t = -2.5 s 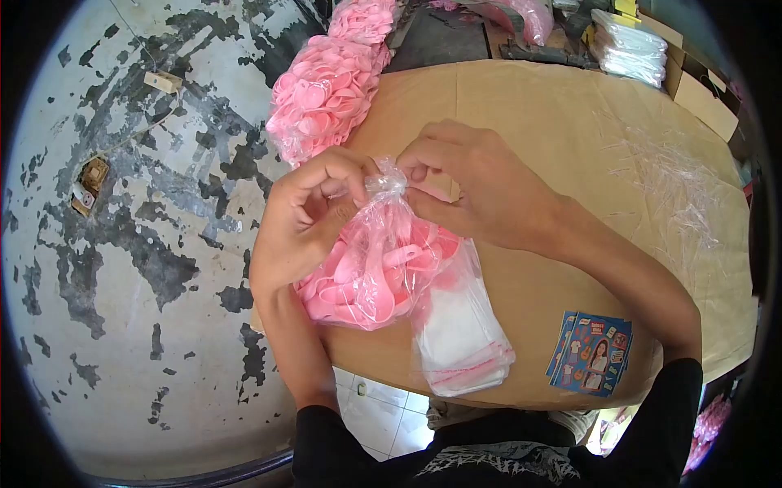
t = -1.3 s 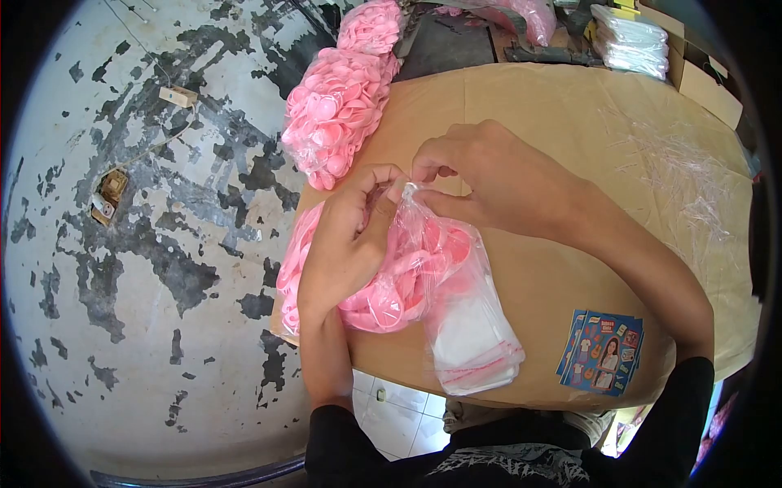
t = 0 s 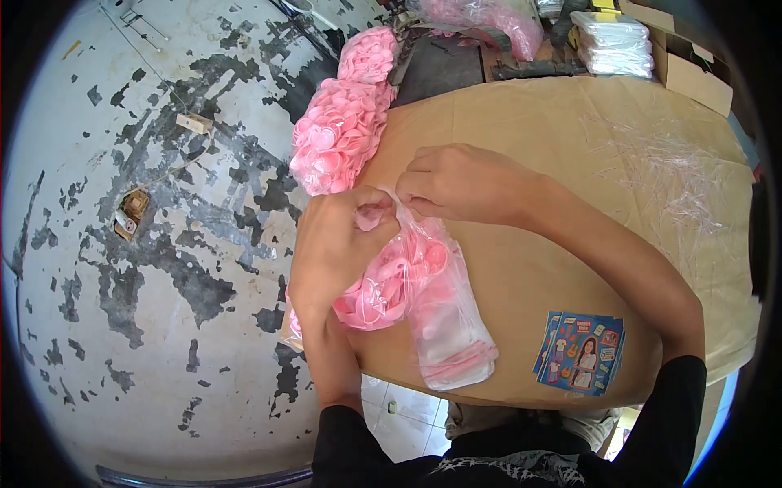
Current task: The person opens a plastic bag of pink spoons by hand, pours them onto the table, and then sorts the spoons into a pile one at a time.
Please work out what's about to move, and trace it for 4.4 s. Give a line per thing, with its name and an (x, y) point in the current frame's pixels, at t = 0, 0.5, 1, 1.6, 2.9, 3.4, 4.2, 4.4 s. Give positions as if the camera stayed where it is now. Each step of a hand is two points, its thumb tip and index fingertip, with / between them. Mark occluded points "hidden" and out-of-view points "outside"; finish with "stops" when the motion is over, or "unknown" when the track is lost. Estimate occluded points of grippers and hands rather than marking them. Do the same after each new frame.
left hand: (386, 222)/(384, 208) (378, 217)/(383, 207) (382, 220)/(386, 213) (371, 228)/(378, 212) (377, 221)/(384, 206) (384, 224)/(387, 208) (389, 213)/(399, 204) (387, 214)/(397, 205)
right hand: (419, 203)/(422, 194) (404, 221)/(390, 206) (416, 221)/(399, 213) (422, 224)/(415, 216) (406, 209)/(407, 198) (415, 211)/(409, 207) (422, 206)/(408, 191) (413, 207)/(411, 193)

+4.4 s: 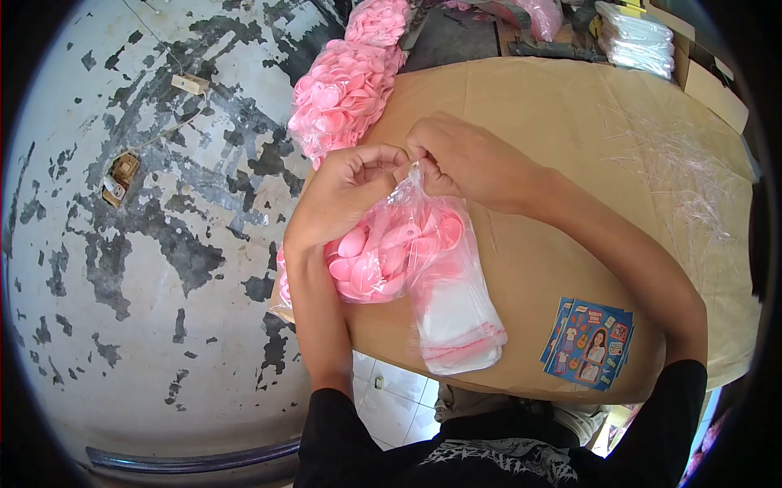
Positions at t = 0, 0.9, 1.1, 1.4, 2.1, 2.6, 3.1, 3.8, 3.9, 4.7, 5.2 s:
clear plastic bag of pink spoons: (379, 248) (371, 249) (371, 249) (371, 250) (371, 246) (371, 246) (368, 245) (362, 233) (368, 236) (367, 227) (372, 227)
left hand: (397, 176)/(409, 167) (402, 171)/(408, 169) (403, 174)/(411, 170) (395, 184)/(412, 173) (396, 180)/(411, 171) (400, 171)/(407, 167) (389, 171)/(380, 147) (309, 146)/(306, 96) (333, 201)/(321, 154) (265, 206)/(279, 216) (295, 200)/(310, 202)
right hand: (427, 170)/(426, 155) (431, 168)/(420, 155) (430, 167)/(424, 156) (433, 167)/(431, 164) (423, 170)/(420, 150) (432, 157)/(417, 136) (428, 167)/(406, 159) (444, 192)/(412, 170) (455, 216)/(426, 184) (450, 237)/(434, 196) (472, 211)/(446, 198)

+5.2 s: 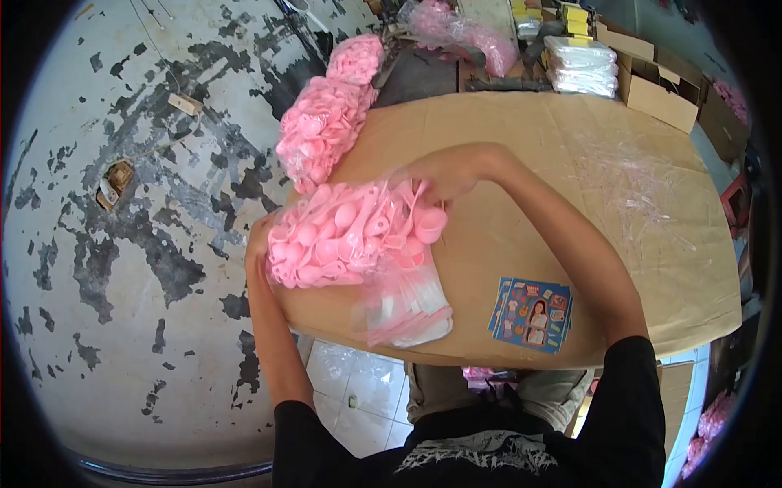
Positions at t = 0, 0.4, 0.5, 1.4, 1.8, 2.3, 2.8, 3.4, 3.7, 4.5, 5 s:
pair of pink plastic spoons: (426, 217) (445, 233) (446, 234) (465, 202) (457, 160) (448, 139) (459, 135) stops
few pink plastic spoons: hidden hidden hidden hidden hidden hidden (418, 213) (470, 116) (449, 148) (496, 119) (489, 104)
left hand: (279, 213)/(291, 216) (301, 188)/(304, 196) (299, 185)/(301, 192) unknown
right hand: (421, 211)/(402, 204) (428, 234)/(416, 216) (433, 234)/(417, 213) (470, 223)/(471, 197) (457, 167)/(465, 156) (439, 154)/(451, 155) (428, 206)/(413, 196) (475, 127)/(472, 118) (455, 150)/(446, 144) (503, 125)/(500, 118) (489, 114)/(496, 112)

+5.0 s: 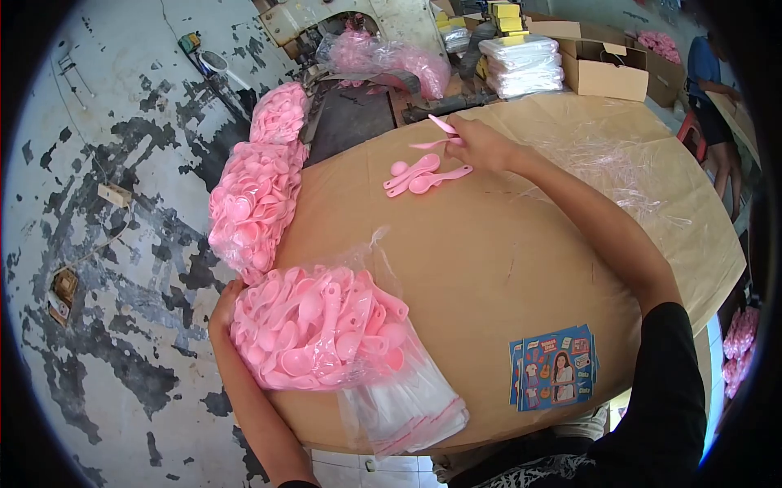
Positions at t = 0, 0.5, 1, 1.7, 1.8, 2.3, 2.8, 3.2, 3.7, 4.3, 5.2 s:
clear plastic bag of pink spoons: (315, 327) (316, 327) (319, 326) (323, 326) (325, 325) (334, 316) (329, 319) (318, 325) stops
few pink plastic spoons: (440, 134) (441, 163) (432, 116) (406, 138) (401, 129) (391, 134) (387, 138) (426, 204) (426, 204) hidden hidden
small bunch of pink spoons: hidden hidden hidden hidden hidden hidden hidden hidden (338, 273) (409, 191) (387, 222)
right hand: (443, 146)/(449, 141) (448, 183)/(446, 173) (440, 130)/(452, 127) (414, 150)/(431, 142) (408, 144)/(426, 135) (398, 147)/(420, 148) (388, 147)/(407, 136) (376, 316)/(380, 284) (347, 290)/(349, 276) (401, 162)/(401, 145) (397, 210)/(403, 212)

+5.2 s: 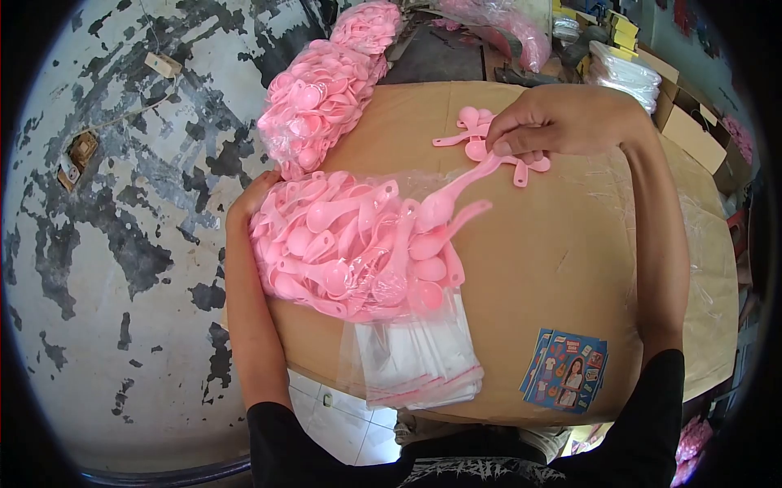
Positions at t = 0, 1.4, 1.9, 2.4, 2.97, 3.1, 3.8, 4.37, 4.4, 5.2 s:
clear plastic bag of pink spoons: (342, 246) (357, 234) (358, 236) (355, 237) (357, 238) (357, 238) (355, 240) (353, 237) (354, 236) (342, 241)
pink plastic spoon: (457, 189) (534, 177) hidden hidden hidden hidden hidden hidden hidden hidden
few pink plastic spoons: hidden hidden (481, 210) (516, 190) stops
small bunch of pink spoons: hidden hidden hidden hidden hidden hidden (515, 152) (536, 173) stops
handful of pink plastic spoons: hidden hidden hidden hidden hidden hidden hidden (401, 245) (407, 242) (498, 86)
right hand: (503, 151)/(501, 157) (480, 249)/(452, 224) (513, 210)/(486, 192) (440, 278)/(438, 258) (529, 176)/(506, 142) (475, 232)/(448, 209) (523, 154)/(511, 129) (427, 252)/(423, 226) (431, 247)/(427, 221) (530, 83)/(519, 69)

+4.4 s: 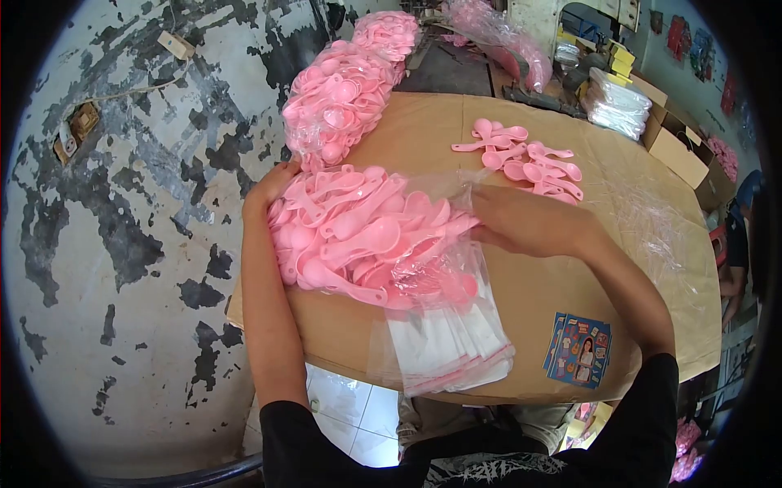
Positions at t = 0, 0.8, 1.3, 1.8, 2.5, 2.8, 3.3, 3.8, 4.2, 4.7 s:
handful of pink plastic spoons: (440, 233) (524, 103) (515, 107) (508, 107) (510, 105) (517, 111) (504, 150) stops
right hand: (470, 235)/(464, 213) (552, 103)/(540, 90) (543, 112)/(536, 100) (536, 116)/(526, 109) (538, 113)/(529, 108) (535, 122)/(524, 115) (544, 102)/(539, 95) (498, 207)/(491, 190) (514, 223)/(501, 203) (506, 207)/(487, 188)

